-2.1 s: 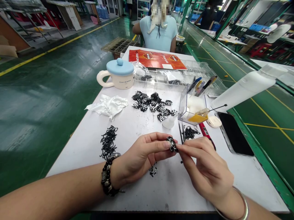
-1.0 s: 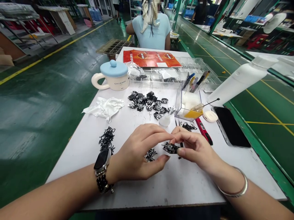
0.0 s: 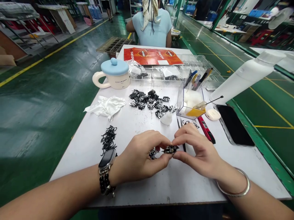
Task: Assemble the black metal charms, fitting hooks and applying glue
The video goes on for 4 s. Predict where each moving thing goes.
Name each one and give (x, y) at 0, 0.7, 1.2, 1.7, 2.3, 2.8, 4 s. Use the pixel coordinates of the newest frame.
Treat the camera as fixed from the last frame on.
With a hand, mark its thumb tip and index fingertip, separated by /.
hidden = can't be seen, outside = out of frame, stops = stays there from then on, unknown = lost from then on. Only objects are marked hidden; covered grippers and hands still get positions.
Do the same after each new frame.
small translucent glue bottle: (167, 118) (167, 118) (176, 117) (231, 133) (219, 140) (224, 147) (169, 119)
left hand: (169, 153)/(173, 149) (171, 150)/(166, 146) (168, 148)/(163, 147) (168, 150)/(164, 149) (169, 150)/(165, 149) (168, 149)/(163, 148) (167, 148)/(163, 148)
right hand: (174, 153)/(172, 148) (175, 131)/(177, 135) (173, 119)/(181, 120) (234, 129)/(232, 131) (211, 143)/(218, 138) (222, 153)/(216, 143) (194, 112)/(204, 103)

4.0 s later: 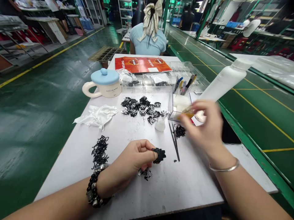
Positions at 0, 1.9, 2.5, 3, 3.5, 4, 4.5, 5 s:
thin black applicator stick: hidden hidden (189, 138) (184, 140) (192, 131) (180, 134) (180, 135) hidden

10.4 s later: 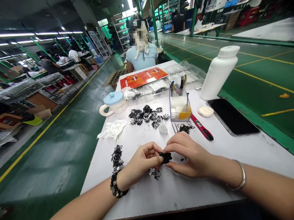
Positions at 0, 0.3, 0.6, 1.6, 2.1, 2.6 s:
black and silver metal charm: (133, 122) (133, 122) (133, 122) (133, 122) (137, 127) (142, 132)
left hand: (166, 159)/(162, 155) (166, 158)/(163, 154) (165, 157)/(161, 155) (162, 154)/(160, 151) (134, 127)/(134, 121) (139, 134)/(140, 132)

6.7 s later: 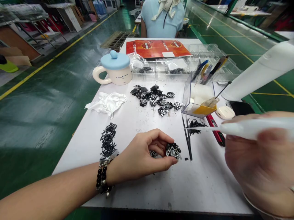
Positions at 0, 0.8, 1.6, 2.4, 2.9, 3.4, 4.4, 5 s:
small translucent glue bottle: (260, 129) (170, 118) stops
black and silver metal charm: (173, 151) (159, 126) (169, 147) (165, 138) (170, 144) stops
tiny metal charm fitting: hidden hidden (177, 136) (182, 135) (181, 144) (178, 132) (182, 143) (175, 140)
left hand: (178, 162)/(173, 145) (163, 135)/(159, 121) (172, 158)/(171, 139) (168, 147)/(170, 130) (173, 155)/(176, 135) (173, 158)/(173, 137) (175, 158)/(178, 137) (175, 160)/(174, 138)
right hand: (266, 132)/(240, 123) (161, 174)/(161, 172) (180, 137)/(183, 136) (183, 139)/(183, 135) (181, 148)/(182, 142) (178, 137)/(182, 135) (182, 148)/(183, 143) (178, 143)/(178, 146)

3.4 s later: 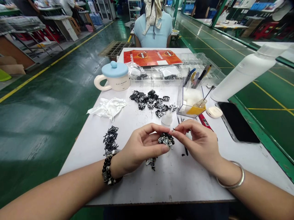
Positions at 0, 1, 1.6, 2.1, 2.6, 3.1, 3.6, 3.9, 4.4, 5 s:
black and silver metal charm: (166, 141) (168, 140) (168, 140) (168, 141) (169, 142) (169, 143) (170, 144) stops
tiny metal charm fitting: (174, 130) (177, 138) (171, 136) (172, 139) (172, 140) (173, 141) (173, 143) (173, 144) (174, 145) (175, 146)
left hand: (169, 150)/(169, 133) (172, 150)/(174, 133) (172, 152)/(170, 134) (171, 152)/(170, 135) (172, 152)/(169, 136) (172, 153)/(170, 136) (172, 155)/(173, 138) (170, 154)/(173, 139) (172, 154)/(176, 142) (172, 154)/(175, 142)
right hand: (173, 134)/(177, 132) (177, 141)/(177, 137) (173, 138)/(174, 141) (176, 141)/(177, 145) (177, 142)/(178, 147) (177, 143)/(176, 147) (179, 146)/(179, 150) (179, 147)/(178, 150) (181, 148)/(181, 154) (183, 148)/(183, 157)

